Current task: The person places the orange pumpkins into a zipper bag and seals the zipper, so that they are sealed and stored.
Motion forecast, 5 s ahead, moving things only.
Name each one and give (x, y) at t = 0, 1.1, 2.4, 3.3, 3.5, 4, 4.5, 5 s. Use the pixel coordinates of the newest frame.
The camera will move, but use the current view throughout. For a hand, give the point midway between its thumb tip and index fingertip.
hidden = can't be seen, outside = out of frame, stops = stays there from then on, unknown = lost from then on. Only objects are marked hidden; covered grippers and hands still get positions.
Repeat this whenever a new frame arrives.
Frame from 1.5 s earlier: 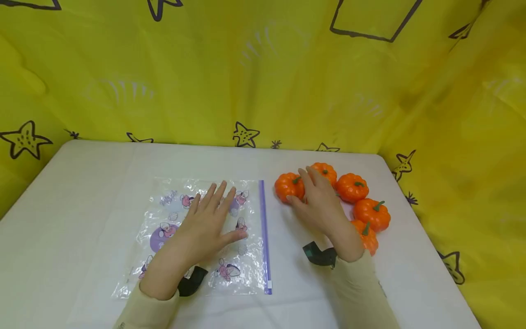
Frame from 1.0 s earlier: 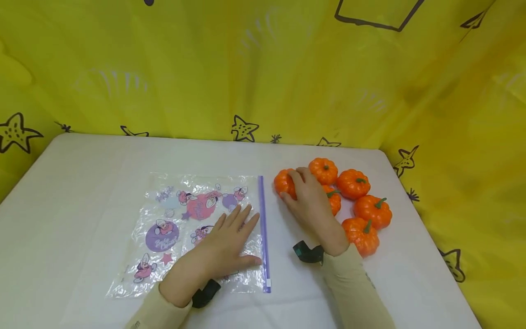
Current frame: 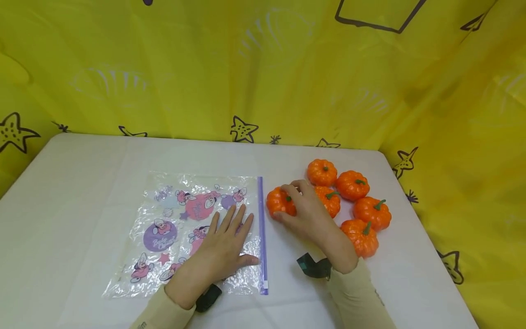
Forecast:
small orange pumpkin: (281, 203) (281, 205) (281, 205) (278, 207) (276, 209) (275, 209) (268, 216) (274, 216)
left hand: (259, 237) (256, 237) (271, 253) (264, 250) (265, 245) (269, 233) (267, 226) (266, 224)
right hand: (282, 202) (281, 206) (281, 206) (278, 208) (276, 211) (275, 208) (270, 218) (274, 215)

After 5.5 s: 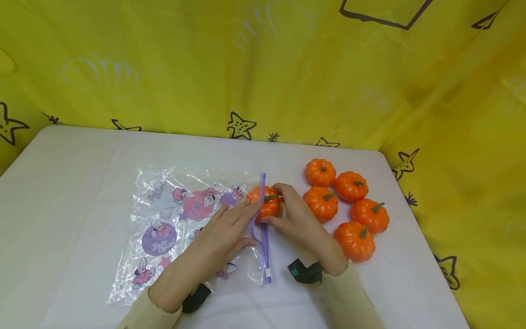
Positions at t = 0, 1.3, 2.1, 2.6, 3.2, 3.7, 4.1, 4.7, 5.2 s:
small orange pumpkin: (264, 203) (256, 205) (250, 203) stops
small orange pumpkin: (320, 204) (320, 204) (320, 204) (320, 204) (317, 203) (317, 202) (314, 203) (299, 203) (285, 207)
right hand: (270, 204) (266, 214) (268, 214) (299, 194) (315, 191) (316, 199) (312, 199) (298, 200) (285, 205)

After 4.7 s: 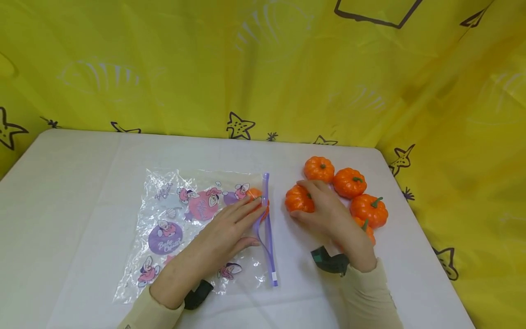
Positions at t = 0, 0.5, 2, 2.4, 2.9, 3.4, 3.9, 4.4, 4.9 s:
small orange pumpkin: (255, 203) (255, 203) (230, 198) (224, 196) (221, 194) (214, 194) (208, 194) stops
small orange pumpkin: (301, 200) (287, 205) (271, 205) (261, 201) (258, 202) (254, 199) (247, 198) stops
right hand: (299, 198) (286, 203) (279, 207) (273, 205) (272, 208) (270, 205) (278, 200) (316, 207) (339, 216)

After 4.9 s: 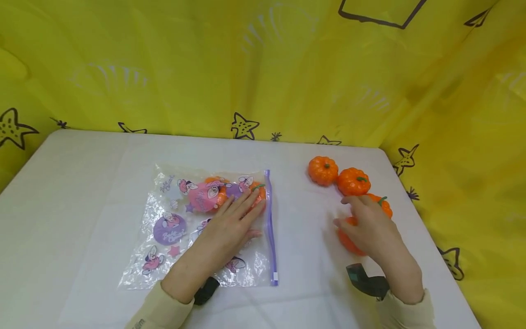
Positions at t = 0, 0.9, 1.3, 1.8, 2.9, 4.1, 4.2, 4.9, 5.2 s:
small orange pumpkin: (213, 193) (213, 193) (213, 193) (213, 193) (213, 193) (195, 194) (193, 193) (190, 194) (182, 194)
small orange pumpkin: (251, 197) (251, 197) (251, 197) (251, 197) (251, 197) (232, 192) (230, 191) (225, 191) (221, 190)
small orange pumpkin: (356, 235) (352, 231) (337, 216) (310, 205) (287, 206) (270, 201) (268, 201) (262, 202) (256, 200)
right hand: (343, 215) (343, 228) (330, 212) (304, 199) (288, 203) (277, 204) (276, 204) (278, 217) (275, 213)

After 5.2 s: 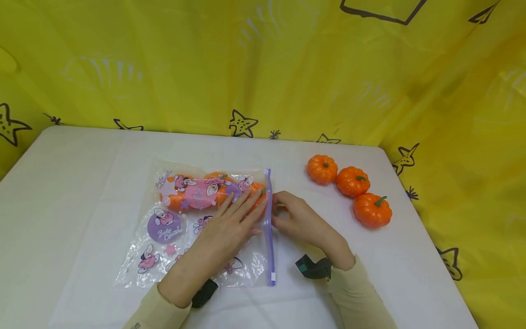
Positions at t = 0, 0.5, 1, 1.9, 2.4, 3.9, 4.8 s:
small orange pumpkin: (177, 193) (165, 194) stops
right hand: (272, 213) (268, 211) (269, 214) (294, 202) (328, 194) (367, 205) (366, 205)

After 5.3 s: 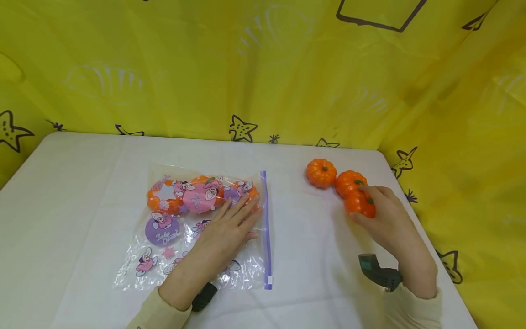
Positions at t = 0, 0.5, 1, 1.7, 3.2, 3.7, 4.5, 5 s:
small orange pumpkin: (362, 205) (316, 208) (301, 215) (277, 225) (259, 234) (252, 236) (241, 237) (236, 238)
right hand: (357, 202) (315, 207) (299, 215) (275, 223) (279, 238) (274, 243) (272, 239) (271, 240)

